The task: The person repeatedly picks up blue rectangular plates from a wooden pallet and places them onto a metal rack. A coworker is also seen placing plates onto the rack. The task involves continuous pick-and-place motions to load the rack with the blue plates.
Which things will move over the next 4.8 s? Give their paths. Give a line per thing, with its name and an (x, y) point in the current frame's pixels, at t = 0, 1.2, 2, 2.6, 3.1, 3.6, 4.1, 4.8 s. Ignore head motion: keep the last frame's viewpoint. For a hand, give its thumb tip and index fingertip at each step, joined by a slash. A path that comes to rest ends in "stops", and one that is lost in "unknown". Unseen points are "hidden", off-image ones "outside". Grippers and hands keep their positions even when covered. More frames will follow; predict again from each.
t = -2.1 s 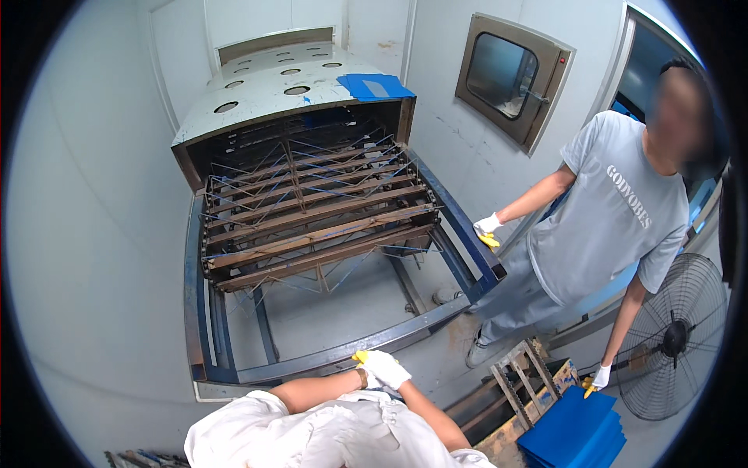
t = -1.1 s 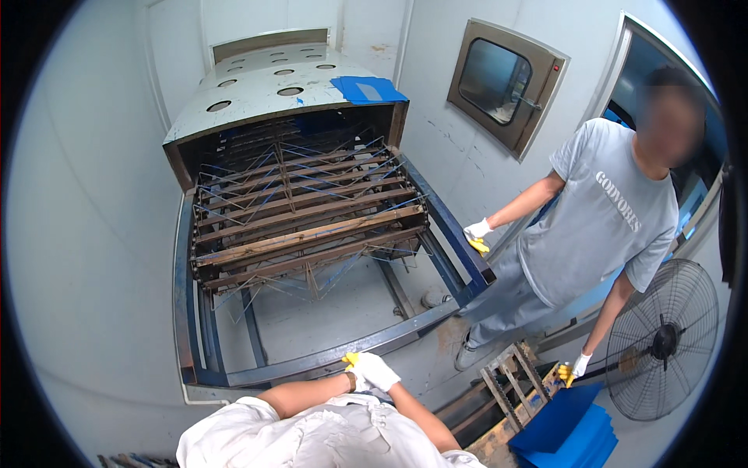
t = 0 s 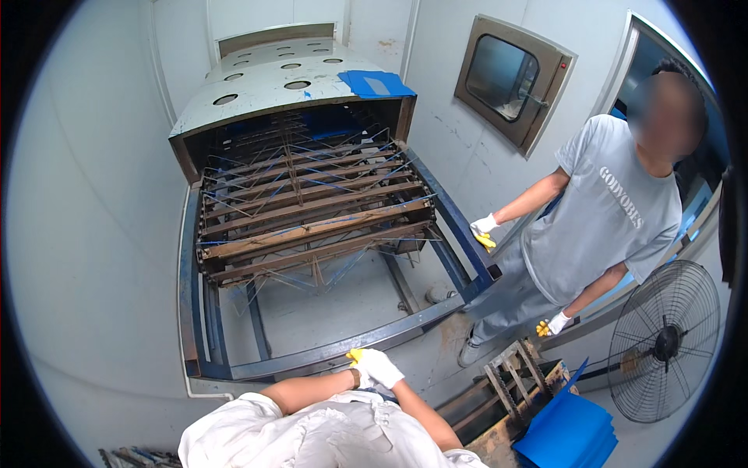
left hand: (365, 353)/(360, 347) (379, 356)/(387, 358) (394, 370)/(402, 370) (390, 366)/(392, 366) (376, 361)/(373, 365) (383, 360)/(385, 364) stops
right hand: (356, 354)/(351, 358) (361, 358)/(355, 360) (382, 377)/(377, 381) (365, 363)/(360, 366) (359, 359)/(354, 363) (362, 361)/(356, 362) (362, 361)/(358, 360) (364, 358)/(365, 360)

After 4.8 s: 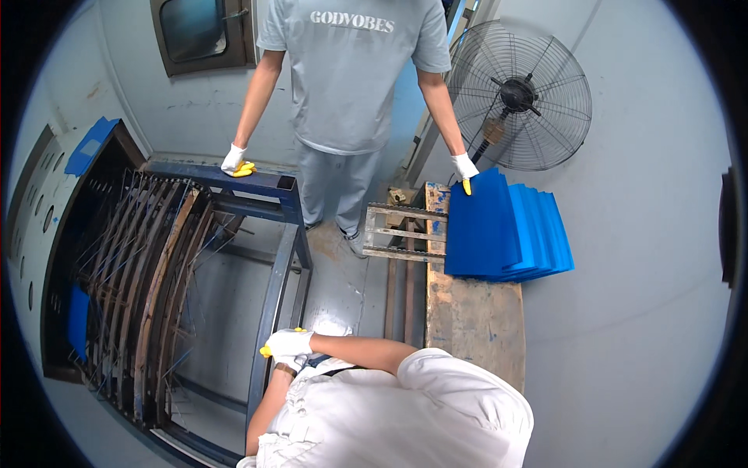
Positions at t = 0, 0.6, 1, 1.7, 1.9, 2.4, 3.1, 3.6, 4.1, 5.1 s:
blue rectangular plate: (78, 321) (78, 321) (78, 321) (78, 321) (78, 321) (73, 324) (203, 318) (390, 214) (474, 226) (477, 230)
left hand: (286, 334)/(291, 334) (273, 341)/(273, 334) (240, 400)/(242, 394) (234, 387)/(233, 381) (234, 391)/(234, 384) (232, 395)/(232, 388) (166, 315)/(174, 303) (267, 315)/(278, 313) (278, 326)/(286, 324) (281, 332)/(289, 329)
right hand: (268, 354)/(273, 352) (255, 343)/(252, 340) (232, 341)/(240, 350) (201, 370)/(207, 373) (134, 365)/(141, 371) (86, 335)/(92, 335) (259, 306)/(245, 297) (402, 269)/(403, 268) (471, 258)/(468, 265) (469, 266)/(467, 269)

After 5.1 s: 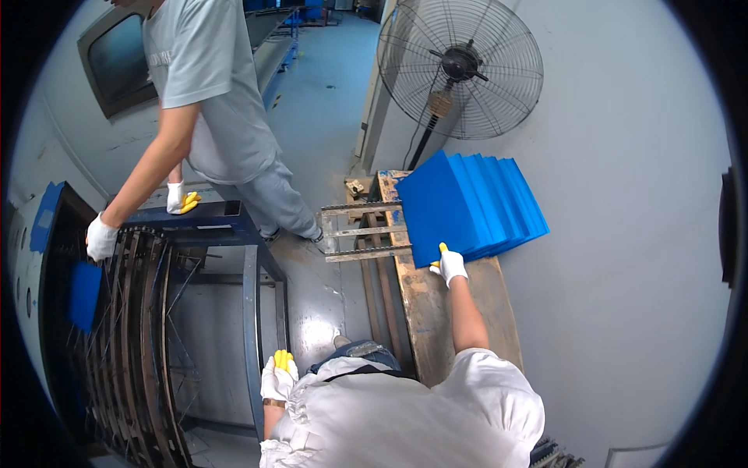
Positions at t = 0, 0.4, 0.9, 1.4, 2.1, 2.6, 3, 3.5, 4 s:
left hand: (269, 358)/(276, 353) (268, 364)/(275, 359) (266, 370)/(273, 360) (271, 374)/(276, 367) (274, 370)/(281, 364) (268, 382)/(269, 373) (241, 408)/(243, 403) (244, 425)/(240, 419) (244, 426)/(243, 420)
right hand: (438, 248)/(437, 251) (441, 241)/(437, 251) (452, 235)/(444, 240) (446, 239)/(441, 247) (410, 295)/(404, 296) (304, 318)/(300, 323) (216, 359)/(223, 368) (167, 383)/(174, 392) (119, 420)/(122, 423)

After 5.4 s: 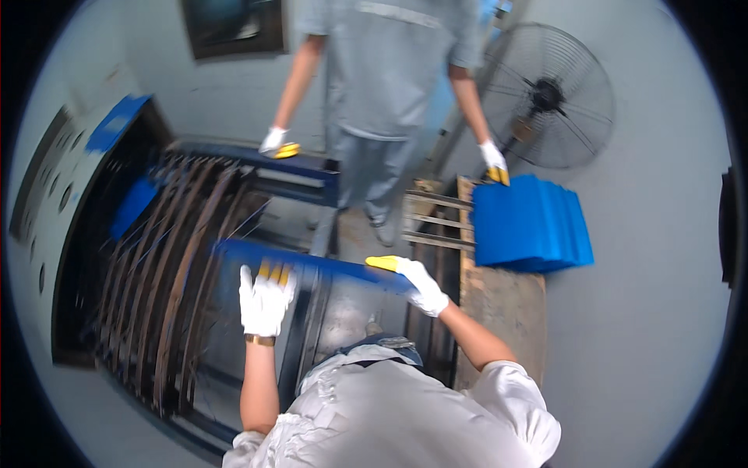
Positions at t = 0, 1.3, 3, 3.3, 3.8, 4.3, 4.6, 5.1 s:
blue rectangular plate: (313, 264) (493, 214) (505, 221) (497, 221) (519, 220) (517, 221) hidden hidden
left hand: (253, 276)/(267, 262) (325, 318)/(337, 316) (318, 336)/(321, 330) (314, 335)/(320, 329) (320, 333)/(324, 328) (325, 332)/(330, 328) (321, 337)/(326, 333) (296, 348)/(298, 341)
right hand: (389, 279)/(377, 265) (491, 251)/(492, 252) (505, 249)/(497, 247) (498, 255)/(497, 252) (498, 254)/(492, 252) (487, 264)/(490, 261) (497, 262)/(495, 258) (363, 283)/(361, 296)

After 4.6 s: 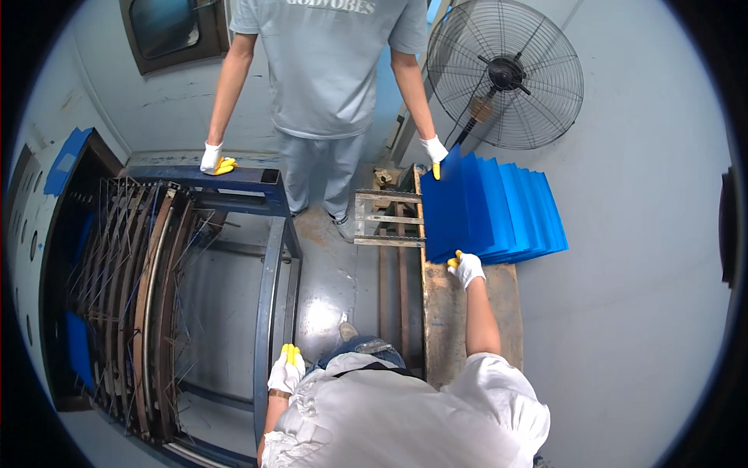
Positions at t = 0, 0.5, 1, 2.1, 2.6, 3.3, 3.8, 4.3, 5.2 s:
blue rectangular plate: (78, 349) (78, 349) (78, 349) (157, 382) (238, 283) (454, 207) (450, 206) (457, 211) (447, 216)
left hand: (282, 352)/(287, 347) (260, 365)/(262, 358) (244, 404)/(238, 397) (152, 392)/(147, 380) (193, 308)/(212, 291) (274, 332)/(289, 326) (275, 334)/(289, 328) (276, 336)/(289, 330) (287, 349)/(293, 336)
right hand: (458, 254)/(455, 250) (313, 296)/(314, 308) (157, 376)/(161, 380) (179, 346)/(164, 342) (320, 301)/(318, 288) (442, 238)/(441, 243) (445, 241)/(443, 246) (442, 248)/(444, 253) (459, 236)/(452, 241)

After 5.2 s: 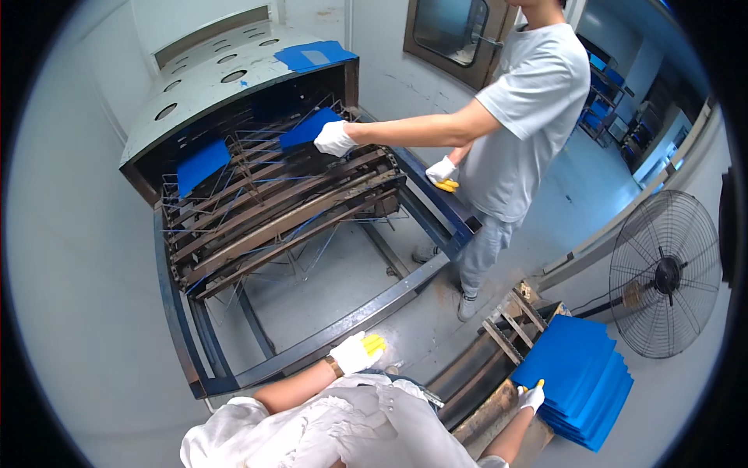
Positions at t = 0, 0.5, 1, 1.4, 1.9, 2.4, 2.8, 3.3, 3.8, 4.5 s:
blue rectangular plate: (203, 166) (203, 166) (203, 166) (203, 166) (203, 166) (203, 166) (203, 166) (200, 186) (235, 253) (465, 298)
left hand: (368, 344)/(380, 341) (363, 347)/(372, 343) (360, 334)/(373, 337) (361, 333)/(374, 337) (359, 331)/(373, 334) (337, 330)/(345, 328) (289, 325)/(294, 322) (265, 323)/(270, 319) (215, 251)/(228, 252) (362, 259)/(382, 266)
right hand: (545, 382)/(537, 381) (544, 381)/(535, 382) (539, 379)/(532, 379) (523, 377)/(523, 379) (534, 380)/(531, 374) (449, 350)/(443, 357) (289, 274)/(285, 284) (214, 205)/(212, 210) (297, 258)/(286, 244) (468, 353)/(470, 347)

